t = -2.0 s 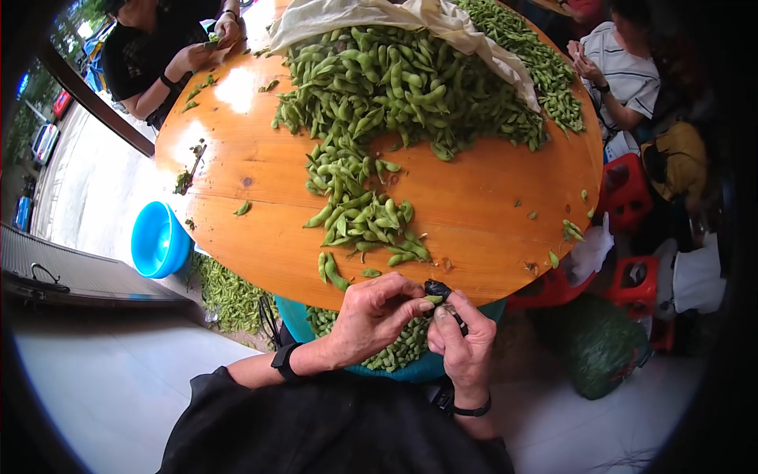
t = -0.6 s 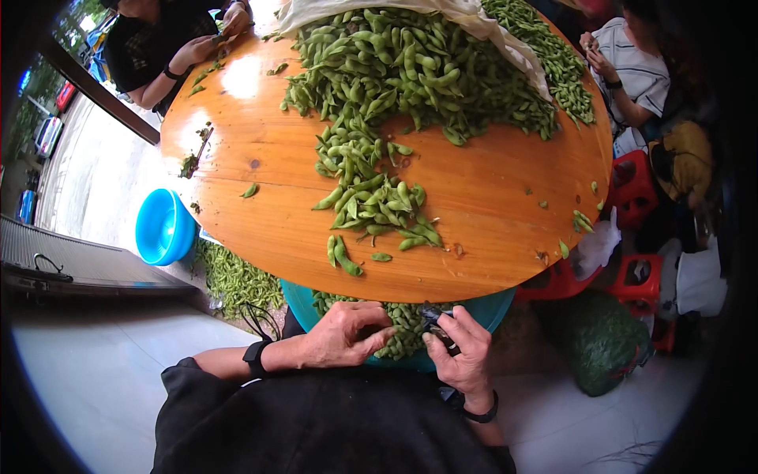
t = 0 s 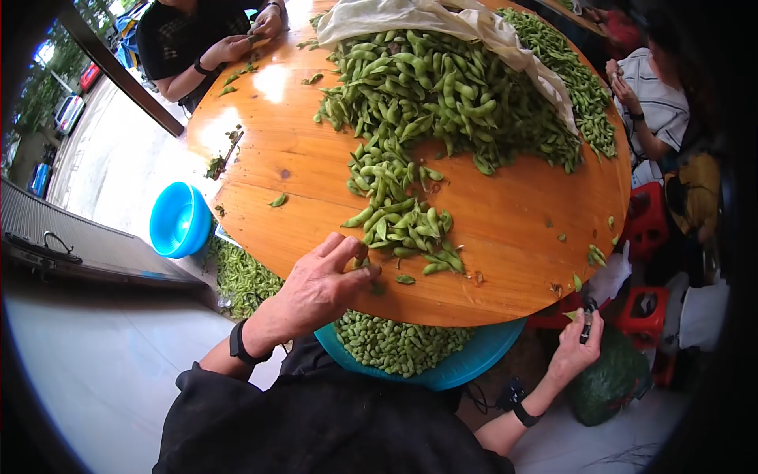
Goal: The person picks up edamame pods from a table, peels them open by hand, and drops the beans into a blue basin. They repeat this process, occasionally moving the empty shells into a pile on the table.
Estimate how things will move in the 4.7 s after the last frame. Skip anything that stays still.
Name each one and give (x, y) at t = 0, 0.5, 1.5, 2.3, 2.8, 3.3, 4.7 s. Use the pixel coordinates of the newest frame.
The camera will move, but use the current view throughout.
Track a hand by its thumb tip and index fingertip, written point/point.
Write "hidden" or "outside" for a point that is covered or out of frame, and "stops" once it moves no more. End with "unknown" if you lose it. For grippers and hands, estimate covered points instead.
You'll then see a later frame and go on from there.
small black shelling tool: (589, 310) (493, 304) (465, 312) (461, 336) (462, 331) (472, 308) (456, 351)
long green edamame pod: (366, 268) (442, 299) (453, 321) (441, 339) (444, 346) (453, 327) (440, 327)
left hand: (358, 281)/(377, 268) (428, 303)/(435, 291) (446, 317)/(446, 325) (435, 350)/(449, 332) (431, 342)/(443, 333) (435, 340)/(431, 338) (428, 334)/(437, 327)
right hand: (578, 313)/(583, 309) (495, 322)/(498, 311) (464, 326)/(463, 318) (456, 349)/(460, 342) (449, 345)/(459, 338) (470, 332)/(466, 316) (444, 343)/(443, 332)

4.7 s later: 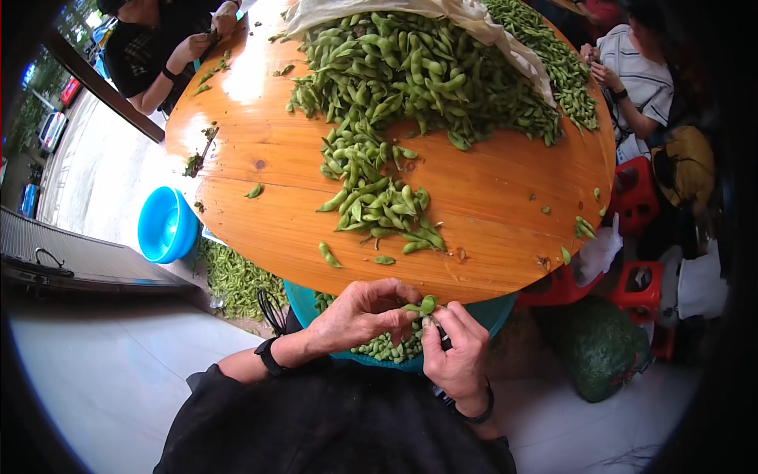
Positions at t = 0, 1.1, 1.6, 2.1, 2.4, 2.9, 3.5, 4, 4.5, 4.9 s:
small black shelling tool: (442, 331) (423, 292) (428, 303) (435, 299) (435, 298) (432, 300) (526, 341) (472, 281) (450, 291) (453, 289)
green edamame pod: (328, 254) (403, 294) (420, 315) (427, 309) (424, 311) (417, 306) (497, 366) hidden hidden hidden
green edamame pod: (416, 246) (416, 246) (416, 246) (416, 246) (416, 246) (416, 246) (416, 246) (443, 270) (444, 303) (446, 300)
left hand: (411, 315)/(420, 307) (397, 304)/(395, 299) (408, 318)/(407, 317) (423, 317)/(422, 304) (423, 302)/(412, 314) (412, 310)/(428, 301) (408, 296)/(419, 277) (427, 279)/(432, 262) (433, 299)/(433, 306) (447, 315)/(437, 300)
right hand: (429, 323)/(427, 311) (420, 314)/(418, 302) (434, 315)/(427, 310) (434, 319)/(437, 308) (436, 311)/(436, 303) (435, 315)/(435, 303) (529, 357)/(527, 342) (472, 302)/(470, 286) (458, 303)/(448, 290) (455, 306)/(451, 297)

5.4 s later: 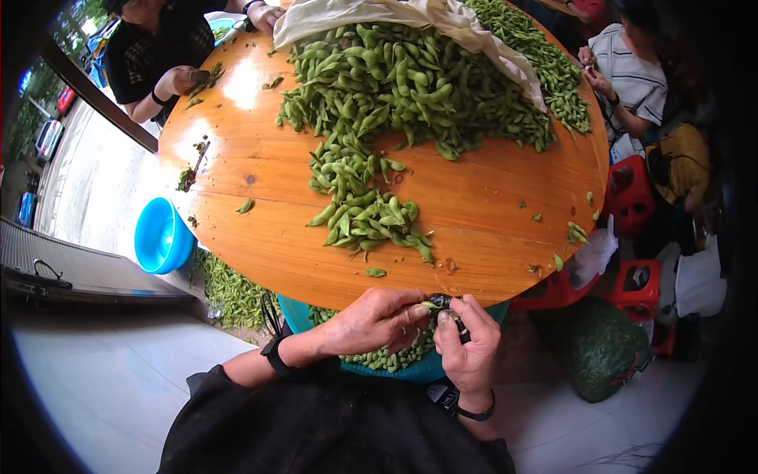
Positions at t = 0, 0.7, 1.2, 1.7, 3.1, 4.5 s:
small black shelling tool: (441, 302) (433, 308) (502, 350) (510, 324) (481, 263) (451, 277)
green edamame pod: (428, 306) (424, 312) (481, 375) hidden hidden hidden
small green pod piece: (375, 273) (375, 273) (375, 273) (466, 277) (517, 250) (517, 250)
green edamame pod: (423, 249) (423, 249) (423, 249) (423, 249) hidden (442, 286)
left hand: (431, 312)/(425, 334) (410, 312)/(427, 306) (373, 345)/(390, 326) (464, 348)/(489, 305) (417, 243)/(423, 229) (433, 288)/(432, 282)
right hand: (438, 320)/(439, 309) (438, 324)/(442, 310) (506, 368)/(505, 352) (512, 337)/(511, 326) (480, 279)/(480, 267) (455, 300)/(447, 282)

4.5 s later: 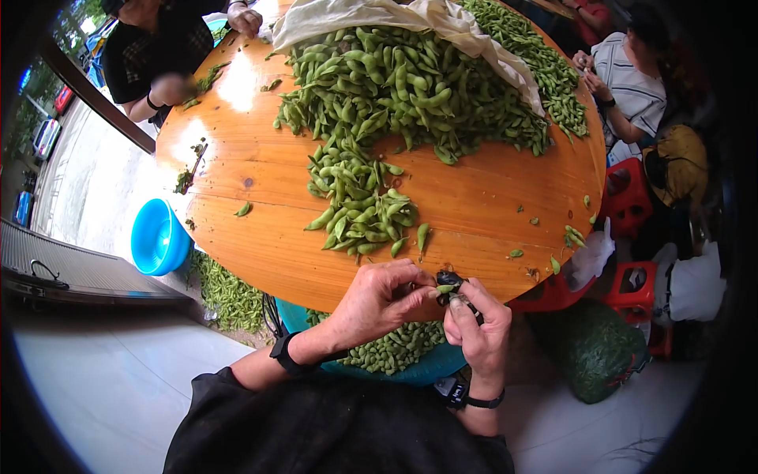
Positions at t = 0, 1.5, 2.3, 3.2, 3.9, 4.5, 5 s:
small black shelling tool: (449, 281) (432, 299) (442, 307) (436, 310) (458, 305) (519, 311) (439, 281)
green edamame pod: (441, 290) (420, 307) hidden hidden hidden hidden hidden
green edamame pod: hidden hidden (445, 301) (435, 313) (452, 312) hidden hidden
green edamame pod: (398, 245) (398, 245) (398, 245) (398, 245) (398, 245) (420, 268) (439, 286)
left hand: (431, 292)/(431, 286) (417, 306)/(433, 301) (423, 304)/(424, 311) (430, 327)/(419, 311) (418, 319)/(436, 304) (396, 253)/(398, 238) (429, 293)/(419, 289)
right hand: (453, 304)/(445, 286) (430, 318)/(433, 302) (453, 319)/(441, 299) (440, 323)/(433, 315) (458, 322)/(456, 314) (520, 327)/(520, 312) (445, 302)/(434, 285)

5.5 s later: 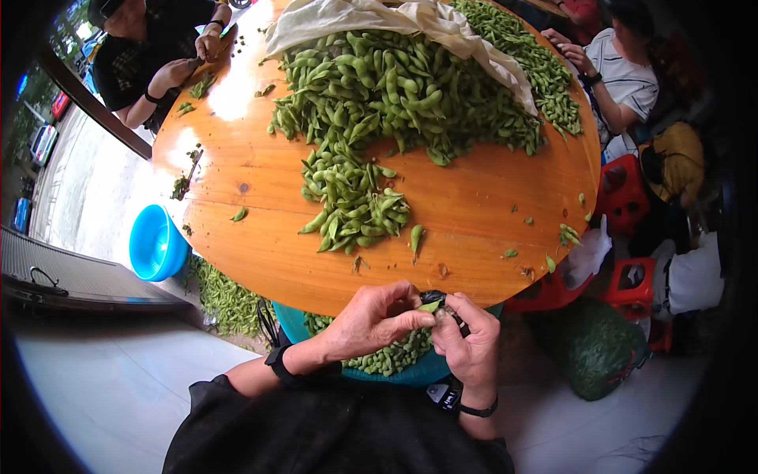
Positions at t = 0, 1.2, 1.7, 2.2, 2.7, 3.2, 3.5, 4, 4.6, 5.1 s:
small black shelling tool: (434, 297) (503, 327) (431, 273) (422, 286) (422, 296) (442, 312) (531, 350) (430, 287) (409, 278) (405, 286)
green edamame pod: (416, 238) (427, 237) (432, 275) (424, 291) (417, 295) (436, 320) (484, 368) hidden hidden hidden
green edamame pod: hidden hidden hidden hidden (364, 241) (364, 241) (363, 236) (385, 257) (409, 283) (408, 296)
left hand: (427, 313)/(417, 318) (412, 244)/(424, 232) (413, 286)/(414, 277) (414, 294)/(403, 284) (407, 314)/(411, 281) (400, 342)/(419, 304) (358, 261)/(368, 239) (376, 269)/(376, 255) (399, 293)/(390, 283) (393, 295)/(386, 282)
right hand: (439, 313)/(432, 305) (509, 341)/(509, 331) (436, 288)/(424, 272) (434, 298)/(423, 288) (418, 312)/(419, 301) (444, 328)/(443, 322) (530, 369)/(530, 359) (434, 303)/(427, 288) (414, 296)/(405, 286) (413, 304)/(404, 294)

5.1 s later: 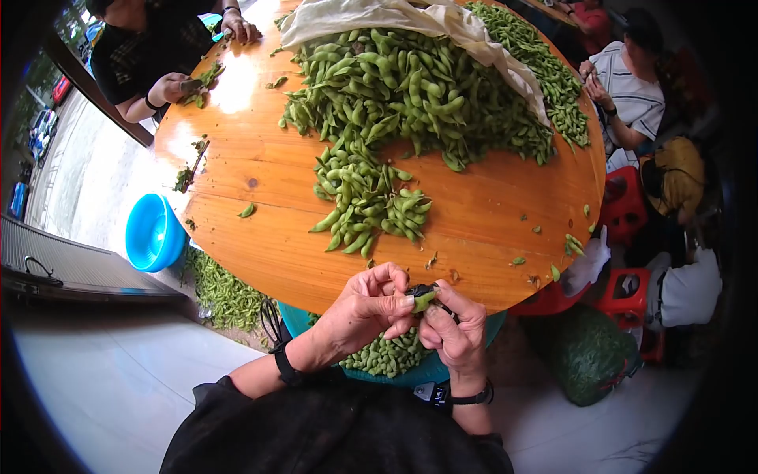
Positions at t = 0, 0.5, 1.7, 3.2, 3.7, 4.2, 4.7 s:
small black shelling tool: (420, 292) (417, 301) (377, 272) (415, 274) (418, 280) (416, 287) (426, 289)
green edamame pod: hidden hidden hidden (409, 283) (412, 294) (411, 294) (414, 300)
left hand: (410, 301)/(403, 288) (400, 318)/(413, 285) (368, 253)/(368, 232) (400, 283)/(397, 282) (408, 299)/(408, 302) (403, 296)/(405, 311) (400, 312)/(412, 315)
right hand: (428, 310)/(420, 300) (415, 317)/(418, 302) (382, 280)/(369, 273) (420, 294)/(412, 277) (426, 296)/(414, 284) (413, 305)/(410, 294) (428, 306)/(425, 298)

